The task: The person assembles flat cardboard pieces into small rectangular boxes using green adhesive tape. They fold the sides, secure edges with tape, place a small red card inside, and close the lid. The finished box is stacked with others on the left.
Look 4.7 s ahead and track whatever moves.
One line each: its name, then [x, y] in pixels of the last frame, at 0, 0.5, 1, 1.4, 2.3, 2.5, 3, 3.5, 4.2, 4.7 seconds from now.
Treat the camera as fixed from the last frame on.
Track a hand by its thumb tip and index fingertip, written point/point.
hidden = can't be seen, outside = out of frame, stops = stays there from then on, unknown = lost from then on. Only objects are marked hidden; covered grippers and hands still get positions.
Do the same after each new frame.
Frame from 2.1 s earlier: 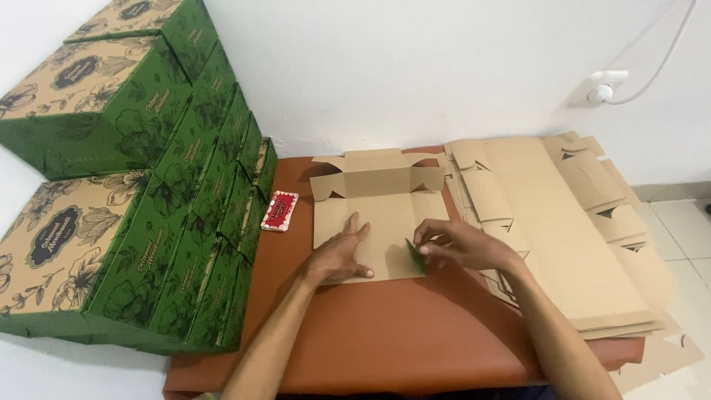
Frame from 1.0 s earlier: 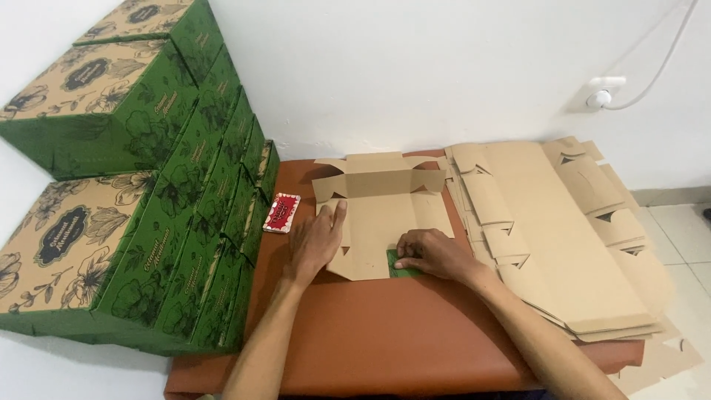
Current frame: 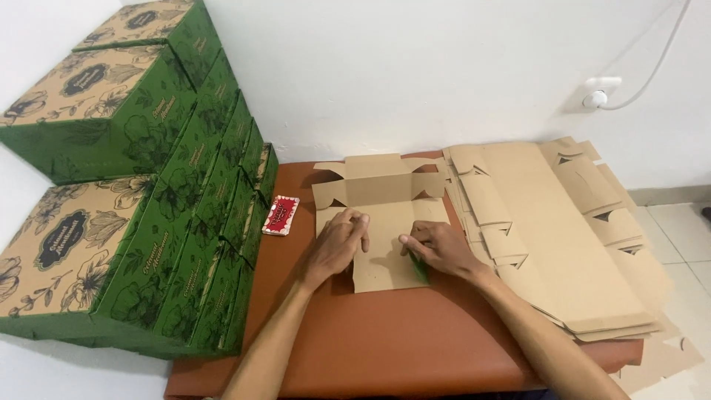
left hand: [368, 216]/[365, 253] [370, 242]/[375, 230] [368, 238]/[375, 220] [372, 237]/[376, 227] [357, 234]/[362, 220] [340, 213]/[339, 224] [328, 205]/[337, 197] [329, 209]/[328, 187] [332, 218]/[334, 192] [372, 254]/[378, 230]
right hand: [399, 240]/[409, 254] [439, 218]/[436, 193] [426, 210]/[431, 200] [437, 187]/[429, 193] [393, 235]/[388, 220] [392, 245]/[389, 231] [389, 250]/[387, 226] stops

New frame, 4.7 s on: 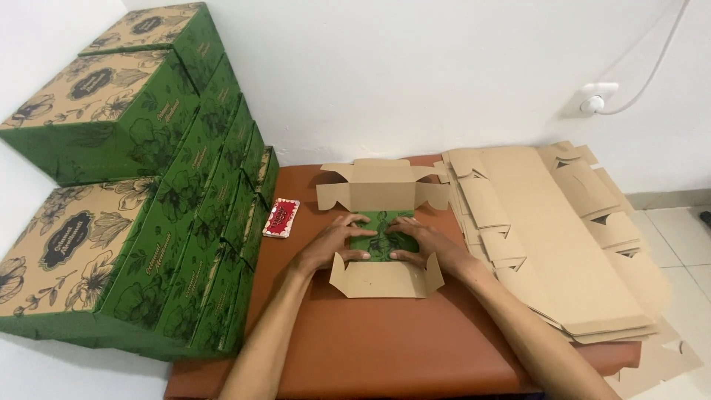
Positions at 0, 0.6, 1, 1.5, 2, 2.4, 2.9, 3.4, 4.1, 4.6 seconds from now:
green and brown floral cardboard box: [383, 228] [381, 230] [377, 236] [378, 236] [407, 211] [400, 215] [402, 207] stops
left hand: [371, 256]/[377, 233] [365, 262]/[367, 230] [348, 269]/[364, 233] [348, 262]/[355, 233] [357, 226]/[356, 196] [374, 304]/[377, 256] [359, 258]/[370, 250] [377, 233]/[379, 226] [379, 241]/[382, 230] [385, 237]/[381, 228]
right hand: [389, 255]/[385, 230] [412, 217]/[410, 207] [447, 191]/[448, 180] [450, 198]/[448, 185] [493, 197]/[484, 177] [464, 204]/[453, 189] [412, 234]/[406, 228] [411, 229]/[401, 222] [397, 231]/[405, 228] [399, 232]/[399, 229]

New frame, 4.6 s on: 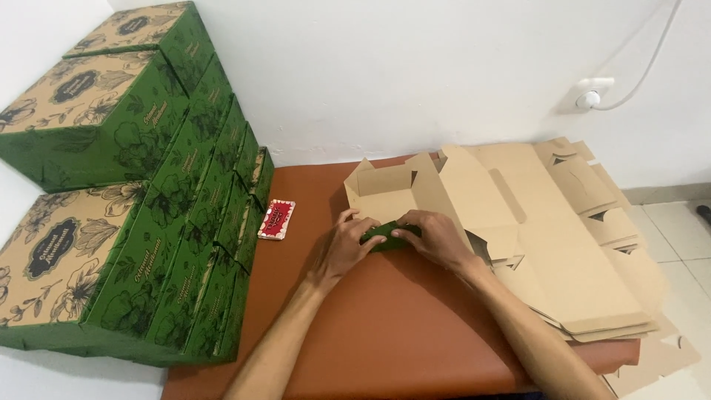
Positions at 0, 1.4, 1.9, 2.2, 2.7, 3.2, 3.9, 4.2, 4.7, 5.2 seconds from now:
green and brown floral cardboard box: [400, 206] [393, 201] [390, 201] [389, 200] [387, 202] [388, 205] [391, 232] [388, 229] [382, 215] [384, 212]
left hand: [382, 237]/[378, 228] [370, 235]/[374, 219] [373, 235]/[376, 221] [374, 236]/[375, 222] [378, 240]/[378, 222] [410, 259]/[402, 229] [355, 250]/[376, 239] [370, 251]/[368, 246] [377, 246]/[381, 231] [378, 246]/[383, 215]
right hand: [396, 232]/[396, 229] [421, 226]/[415, 220] [404, 225]/[404, 225] [400, 228]/[403, 227] [399, 238]/[403, 230] [397, 224]/[411, 232] [435, 219]/[426, 207] [431, 206]/[423, 189] [411, 242]/[420, 238] [411, 240]/[420, 233]

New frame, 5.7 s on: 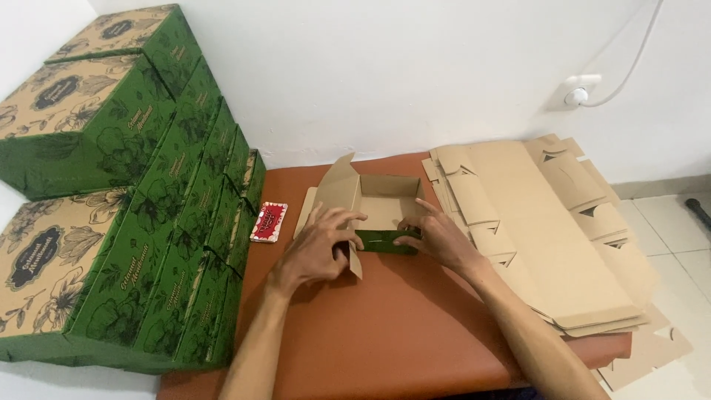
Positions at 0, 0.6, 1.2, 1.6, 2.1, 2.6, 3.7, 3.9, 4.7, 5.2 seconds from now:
green and brown floral cardboard box: [378, 212] [376, 212] [375, 212] [374, 211] [388, 216] [386, 212] [384, 211] [384, 212] [386, 217] [366, 222]
small red card: [268, 221] [268, 221] [268, 221] [268, 221] [268, 221] [273, 210] [304, 186] [355, 196] [383, 201] [378, 236]
left hand: [339, 257]/[360, 252] [359, 233]/[366, 222] [371, 237]/[371, 233] [371, 237]/[376, 239] [335, 228]/[354, 215] [278, 238]/[279, 226] [297, 202]/[297, 187] [347, 201]/[356, 194] [376, 225]/[383, 216] [336, 208]/[338, 198]
right hand: [401, 243]/[403, 233] [401, 245]/[404, 234] [396, 248]/[398, 236] [386, 241]/[390, 230] [421, 211]/[423, 214] [419, 210]/[418, 208] [417, 207]/[418, 203] [412, 202]/[413, 198] [407, 200]/[406, 192] [404, 204]/[406, 185]

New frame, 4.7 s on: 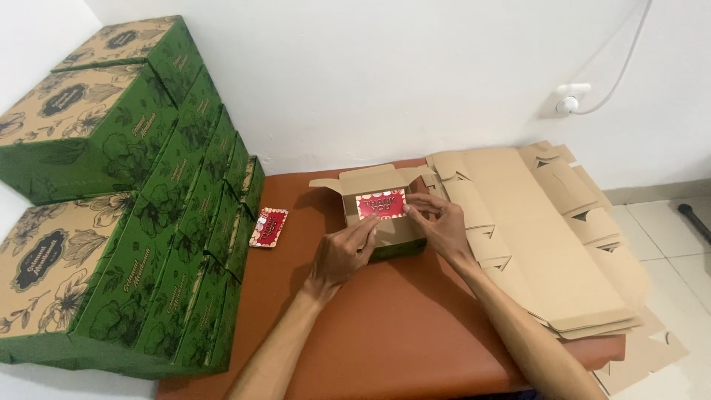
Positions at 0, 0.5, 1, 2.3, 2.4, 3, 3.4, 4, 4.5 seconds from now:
green and brown floral cardboard box: [383, 222] [364, 227] [374, 232] [382, 222] [382, 221] [384, 225] stops
small red card: [381, 204] [376, 237] stops
left hand: [373, 230]/[381, 221] [335, 214]/[336, 204] [332, 210]/[311, 185] [340, 225]/[341, 190] [340, 220]/[341, 190] [345, 222]/[347, 200] [348, 223]/[348, 200] stops
right hand: [404, 206]/[403, 198] [402, 209]/[403, 191] [404, 216]/[412, 178] [426, 210]/[430, 184] [424, 212]/[427, 181] [418, 223]/[410, 187] [429, 218]/[419, 187] [420, 223]/[414, 186] [415, 220]/[414, 189]

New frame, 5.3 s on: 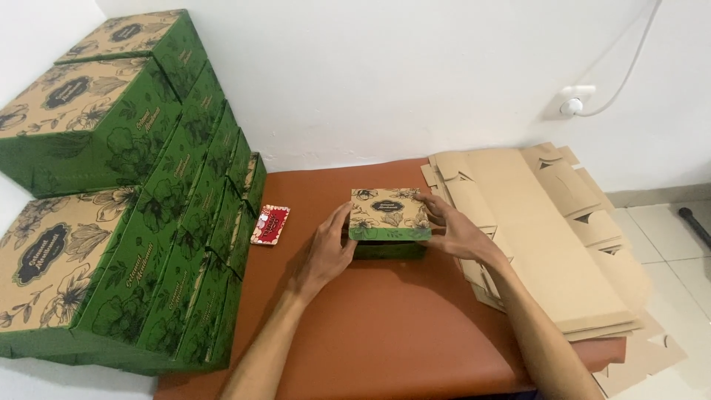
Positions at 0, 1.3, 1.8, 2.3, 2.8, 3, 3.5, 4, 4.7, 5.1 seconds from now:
green and brown floral cardboard box: [389, 221] [389, 225] [389, 224] [388, 221] [338, 181] [245, 172] [77, 194] [61, 157] stops
left hand: [350, 239]/[353, 205] [365, 245]/[379, 229] [366, 257]/[381, 227] [365, 257]/[380, 228] [340, 249]/[340, 213] [252, 297]/[198, 255] [85, 307]/outside [140, 337]/[53, 343] [439, 220]/[435, 213] [458, 211]/[442, 205]
right hand: [417, 242]/[417, 195] [403, 241]/[398, 218] [402, 243]/[394, 218] [408, 252]/[392, 215] [387, 218]/[367, 174] [312, 206]/[282, 159] [116, 196]/[64, 153] [161, 193]/[148, 154] [573, 202]/[588, 192] [573, 199]/[591, 188]

